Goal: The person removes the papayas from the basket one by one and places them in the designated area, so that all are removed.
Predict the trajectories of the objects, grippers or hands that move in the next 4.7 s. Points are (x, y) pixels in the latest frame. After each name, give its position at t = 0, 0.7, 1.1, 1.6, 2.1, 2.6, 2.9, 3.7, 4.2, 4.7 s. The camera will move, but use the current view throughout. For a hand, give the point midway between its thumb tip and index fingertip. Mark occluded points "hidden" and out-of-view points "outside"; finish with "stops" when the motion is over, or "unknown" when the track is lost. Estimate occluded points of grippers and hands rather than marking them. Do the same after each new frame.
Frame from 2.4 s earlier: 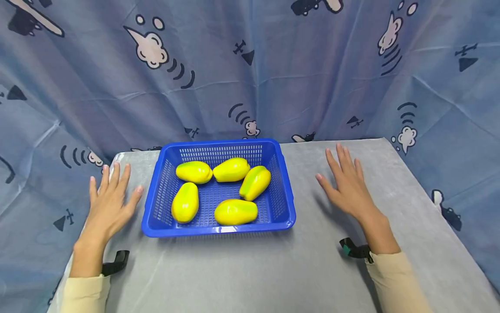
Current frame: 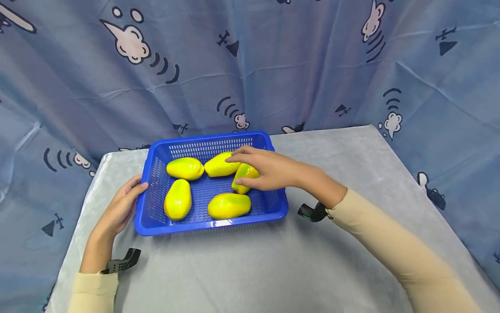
yellow-green papaya: (229, 206) (229, 206) (229, 206) (227, 207) (226, 208) (224, 205) (224, 200) (230, 183) (245, 167) (264, 155)
right hand: (240, 173) (222, 193) (223, 201) (225, 207) (226, 208) (225, 206) (225, 201) (234, 180) (253, 161) (276, 147)

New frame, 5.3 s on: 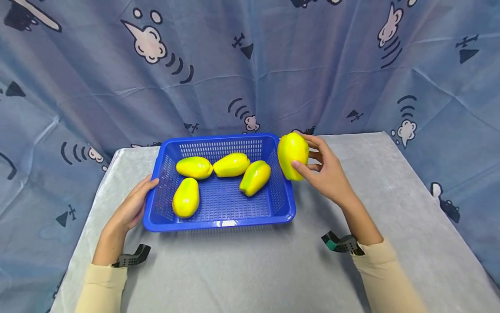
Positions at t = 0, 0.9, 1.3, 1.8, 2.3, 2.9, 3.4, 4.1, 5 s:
yellow-green papaya: (293, 156) (301, 158) (303, 159) (306, 163) (309, 166) (307, 169) stops
right hand: (305, 150) (311, 151) (313, 153) (316, 155) (318, 159) (317, 159) (316, 161) stops

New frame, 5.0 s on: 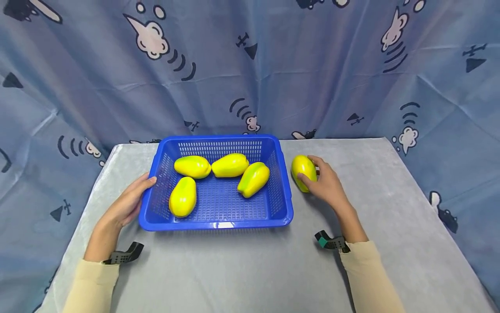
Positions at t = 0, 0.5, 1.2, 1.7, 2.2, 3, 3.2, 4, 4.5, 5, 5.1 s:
right hand: (313, 165) (316, 163) (312, 159) (308, 157) (308, 157) (303, 157) (300, 156) (252, 157) (231, 158) (209, 161) (204, 162)

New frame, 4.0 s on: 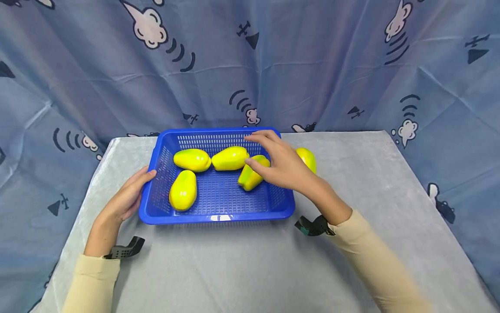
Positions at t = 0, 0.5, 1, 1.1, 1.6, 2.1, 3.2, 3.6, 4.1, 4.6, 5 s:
yellow-green papaya: (192, 160) (192, 160) (192, 160) (192, 160) (192, 160) (189, 160) (189, 163) (191, 161) (199, 153) (222, 147) (238, 143)
right hand: (254, 151) (233, 152) (210, 155) (205, 156) (195, 157) (193, 161) (194, 161) (195, 158) (203, 152) (228, 144) (244, 140)

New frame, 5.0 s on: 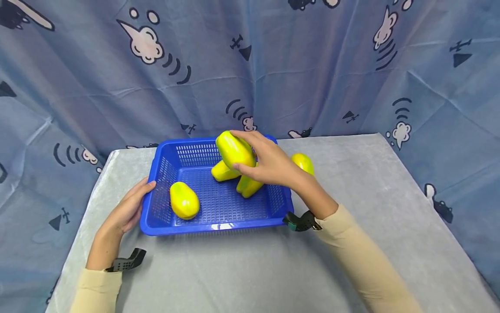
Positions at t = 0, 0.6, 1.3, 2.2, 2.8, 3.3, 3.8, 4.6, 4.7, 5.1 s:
yellow-green papaya: (235, 152) (267, 149) (292, 154) (319, 163) (328, 164) (327, 169) (326, 173) stops
right hand: (241, 149) (277, 144) (302, 148) (328, 157) (337, 157) (336, 162) (335, 166) stops

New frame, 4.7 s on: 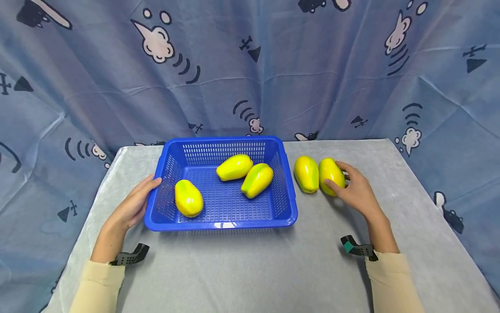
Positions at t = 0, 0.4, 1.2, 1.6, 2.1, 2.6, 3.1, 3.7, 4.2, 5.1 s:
right hand: (339, 172) (339, 170) (336, 173) (337, 169) (333, 160) (311, 150) (291, 150) (267, 161) (258, 173) (253, 178)

